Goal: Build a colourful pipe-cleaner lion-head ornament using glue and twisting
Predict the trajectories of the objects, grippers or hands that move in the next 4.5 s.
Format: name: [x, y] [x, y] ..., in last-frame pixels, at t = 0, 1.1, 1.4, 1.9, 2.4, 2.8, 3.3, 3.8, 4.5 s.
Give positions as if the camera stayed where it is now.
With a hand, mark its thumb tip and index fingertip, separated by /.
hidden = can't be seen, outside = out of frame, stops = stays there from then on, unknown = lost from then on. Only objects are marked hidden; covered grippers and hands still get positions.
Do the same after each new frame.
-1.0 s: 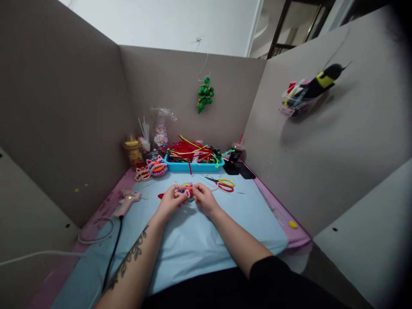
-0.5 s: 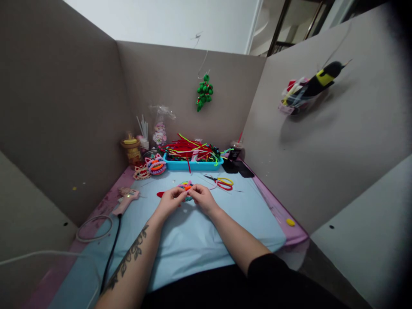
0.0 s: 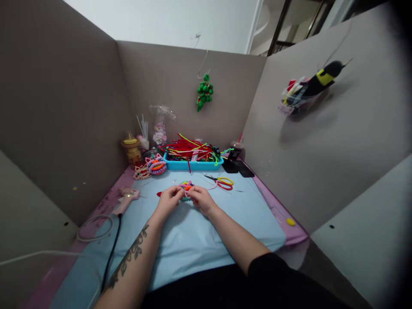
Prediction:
small pink pipe-cleaner ear piece: [186, 192] [186, 194] [185, 192] [186, 193] [187, 188] [186, 190] [184, 190] [187, 197] [179, 211]
left hand: [184, 191]/[185, 195] [182, 190]/[182, 194] [182, 189]/[181, 194] [183, 190]/[182, 195] [184, 188]/[183, 192] [183, 188]/[183, 192] [180, 189]/[180, 192] [171, 186]/[171, 189] [130, 207]/[121, 207]
right hand: [187, 193]/[190, 195] [188, 191]/[190, 194] [188, 190]/[190, 194] [188, 190]/[193, 193] [186, 193]/[186, 190] [188, 190]/[190, 193] [189, 190]/[189, 191] [186, 196]/[183, 188] [179, 210]/[174, 207]

